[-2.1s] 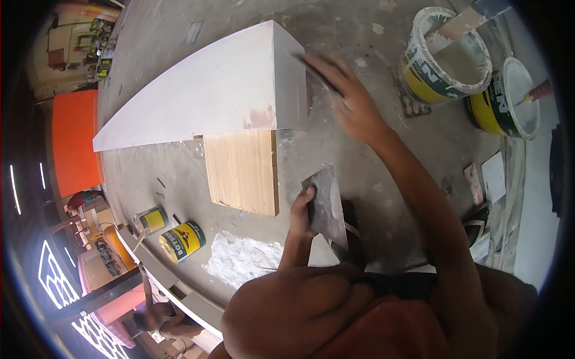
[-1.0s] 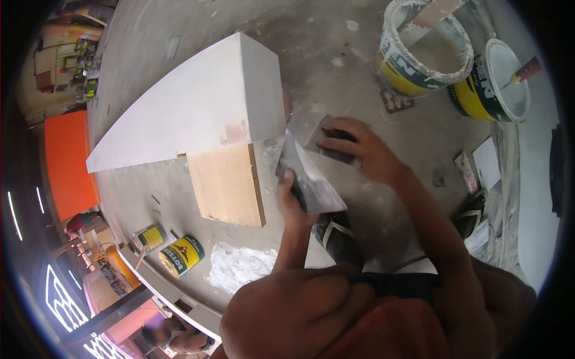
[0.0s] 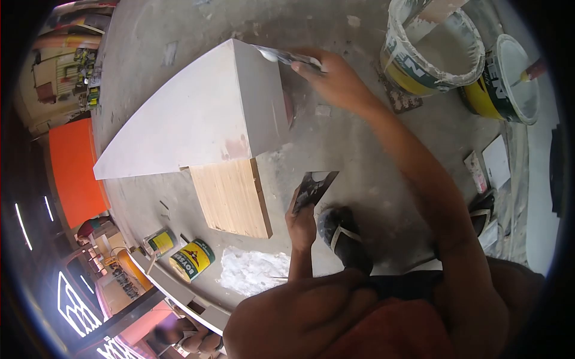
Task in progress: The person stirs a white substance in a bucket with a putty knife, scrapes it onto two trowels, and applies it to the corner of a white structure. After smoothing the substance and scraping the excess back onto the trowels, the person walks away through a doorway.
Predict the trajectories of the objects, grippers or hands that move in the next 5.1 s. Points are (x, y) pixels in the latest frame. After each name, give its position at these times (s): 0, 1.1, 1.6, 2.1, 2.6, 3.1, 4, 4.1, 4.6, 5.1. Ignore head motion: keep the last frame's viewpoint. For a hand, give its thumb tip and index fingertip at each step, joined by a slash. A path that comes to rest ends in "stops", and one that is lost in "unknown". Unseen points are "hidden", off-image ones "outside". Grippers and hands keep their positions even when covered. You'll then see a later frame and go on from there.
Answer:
flat metal scraper blade: (286, 58) (277, 110) (292, 167) (328, 167) (265, 77) (289, 173) (345, 149) (356, 149) (285, 64) (280, 78)
flat metal scraper blade: (314, 189) (302, 203) (304, 217) (298, 200) (301, 227) (309, 233) (324, 175) (314, 174) (314, 194) (311, 204)
left hand: (309, 207)/(307, 188) (300, 218)/(294, 199) (287, 215)/(295, 202) (280, 195)/(294, 178) (269, 217)/(294, 214) (285, 221)/(303, 217) (314, 193)/(325, 184) (314, 192)/(328, 175) (312, 210)/(306, 186) (308, 220)/(304, 200)
right hand: (296, 65)/(288, 51) (293, 122)/(274, 98) (315, 174)/(288, 154) (344, 183)/(319, 170) (282, 94)/(259, 67) (314, 176)/(285, 161) (359, 152)/(342, 139) (368, 142)/(354, 127) (288, 73)/(285, 60) (287, 84)/(278, 69)

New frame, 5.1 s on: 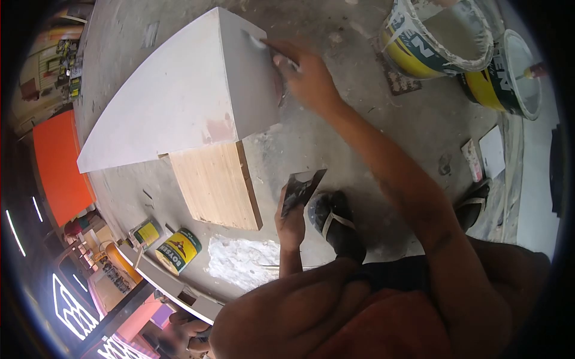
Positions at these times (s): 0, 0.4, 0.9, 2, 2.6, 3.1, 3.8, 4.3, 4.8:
flat metal scraper blade: (271, 50) (281, 117) (322, 139) (269, 94) (318, 144) (377, 88) (290, 36) (279, 57) (272, 53)
flat metal scraper blade: (302, 190) (300, 209) (312, 197) (307, 226) (307, 213) (293, 178) (314, 178) (307, 184) (305, 190)
left hand: (300, 208)/(294, 186) (293, 224)/(289, 198) (290, 194)/(302, 176) (284, 219)/(300, 199) (272, 198)/(288, 182) (281, 195)/(271, 163) (309, 198)/(313, 175) (305, 200)/(305, 175) (303, 207)/(297, 184)
right hand: (278, 57)/(269, 41) (291, 128)/(280, 108) (342, 156)/(315, 130) (285, 111)/(267, 79) (321, 164)/(308, 134) (371, 115)/(364, 91) (304, 52)/(303, 49) (287, 57)/(277, 43) (282, 68)/(272, 43)

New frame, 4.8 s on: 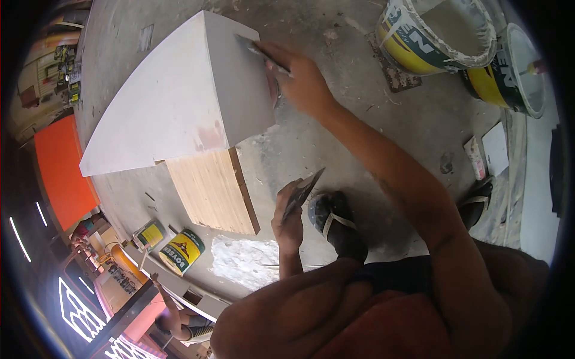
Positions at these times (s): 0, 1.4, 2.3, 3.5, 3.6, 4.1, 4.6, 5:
flat metal scraper blade: (263, 54) (267, 30) (302, 149) (265, 124) (269, 142) (341, 195) (357, 116) (353, 135)
flat metal scraper blade: (303, 193) (313, 215) (306, 219) (304, 234) (309, 235) (286, 174) (267, 187) (327, 169)
left hand: (301, 210)/(295, 187) (280, 203)/(294, 186) (267, 200)/(287, 189) (281, 230)/(297, 214) (284, 229)/(300, 214) (269, 180)/(288, 153) (270, 203)/(239, 172) (325, 186)/(338, 170)
right hand: (274, 69)/(262, 44) (278, 46)/(257, 19) (321, 167)/(289, 146) (289, 140)/(264, 107) (293, 152)/(269, 122) (330, 205)/(327, 187) (373, 121)/(358, 107) (362, 147)/(344, 127)

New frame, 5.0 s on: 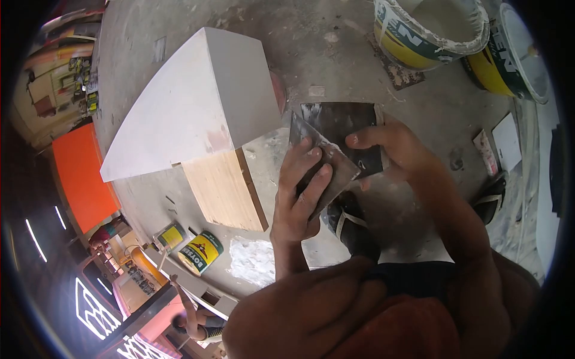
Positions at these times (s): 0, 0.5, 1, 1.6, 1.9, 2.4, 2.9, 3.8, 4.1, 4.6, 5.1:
flat metal scraper blade: (346, 133) (315, 73) (244, 44) (247, 69) (255, 141) (298, 204) (261, 48) (300, 151) (310, 201) (254, 43) (271, 143)
flat metal scraper blade: (323, 166) (318, 179) (322, 211) (311, 223) (302, 220) (287, 169) (322, 223) (298, 232) (276, 161) (316, 230) (306, 233)
left hand: (325, 183)/(331, 167) (320, 200)/(320, 174) (299, 200)/(306, 189) (283, 207)/(289, 193) (277, 212)/(288, 200) (279, 188)/(276, 179) (278, 208)/(305, 200) (270, 224)/(292, 223) (265, 194)/(285, 173) (281, 225)/(300, 207) (272, 227)/(298, 212)
right hand: (354, 144)/(338, 126) (324, 84)/(322, 63) (249, 49)/(234, 36) (256, 76)/(240, 60) (281, 158)/(254, 124) (317, 222)/(281, 204) (280, 62)/(255, 38) (316, 165)/(294, 143) (326, 224)/(298, 215) (273, 59)/(248, 35) (291, 154)/(267, 127)

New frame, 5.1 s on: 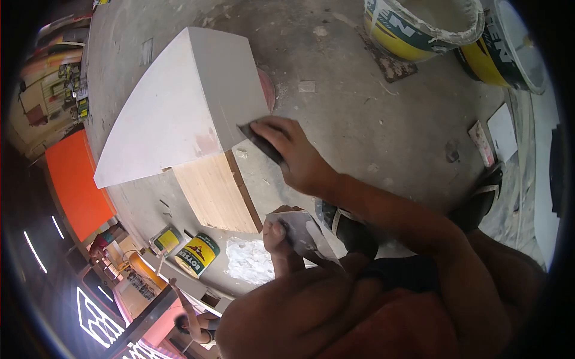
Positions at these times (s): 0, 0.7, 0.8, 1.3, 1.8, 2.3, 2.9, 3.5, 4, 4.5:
flat metal scraper blade: (261, 143) (329, 123) (365, 76) (360, 133) (214, 36) (218, 30) (219, 67) (261, 175) (313, 166) (199, 42)
flat metal scraper blade: (301, 233) (298, 195) (278, 179) (301, 164) (309, 192) (312, 188) (305, 195) (305, 209) (282, 183) (305, 224)
left hand: (266, 228)/(293, 212) (262, 191)/(268, 163) (250, 200)/(251, 168) (293, 186)/(306, 158) (304, 209)/(302, 188) (307, 210)/(302, 185) (298, 211)/(295, 186) (290, 207)/(298, 184) (259, 189)/(283, 167) (274, 219)/(298, 193)
right hand: (283, 153)/(257, 126) (354, 140)/(324, 116) (360, 117)/(353, 82) (372, 102)/(352, 101) (224, 45)/(207, 32) (229, 40)/(213, 30) (238, 76)/(212, 51) (286, 185)/(249, 163) (324, 192)/(294, 182) (228, 56)/(198, 31)

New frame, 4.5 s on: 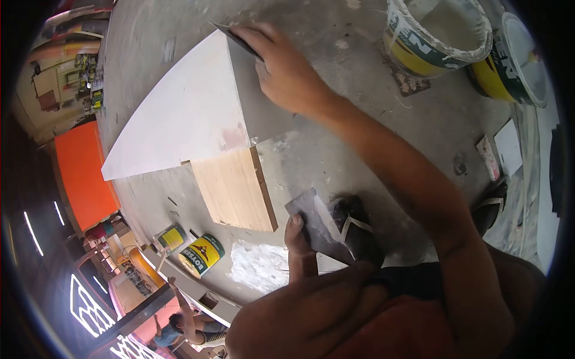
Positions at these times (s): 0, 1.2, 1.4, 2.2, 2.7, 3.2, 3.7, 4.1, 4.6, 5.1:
flat metal scraper blade: (237, 41) (328, 122) (260, 34) (283, 171) (332, 141) (244, 58) (282, 168) (327, 197) (372, 109) (389, 85)
flat metal scraper blade: (319, 226) (308, 226) (315, 223) (304, 235) (315, 213) (316, 232) (315, 248) (293, 158) (297, 198) (336, 180)
left hand: (291, 218)/(313, 196) (280, 218)/(294, 190) (284, 214)/(307, 206) (275, 238)/(304, 215) (289, 216)/(303, 195) (285, 227)/(307, 216) (290, 253)/(314, 238) (278, 197)/(302, 172) (303, 225)/(280, 186) (329, 200)/(343, 180)
right hand: (263, 58)/(238, 31) (349, 137)/(319, 117) (291, 58)/(262, 29) (310, 175)/(284, 155) (351, 161)/(328, 142) (269, 79)/(243, 48) (305, 178)/(278, 154) (341, 216)/(322, 203) (394, 106)/(385, 93) (414, 83)/(389, 79)

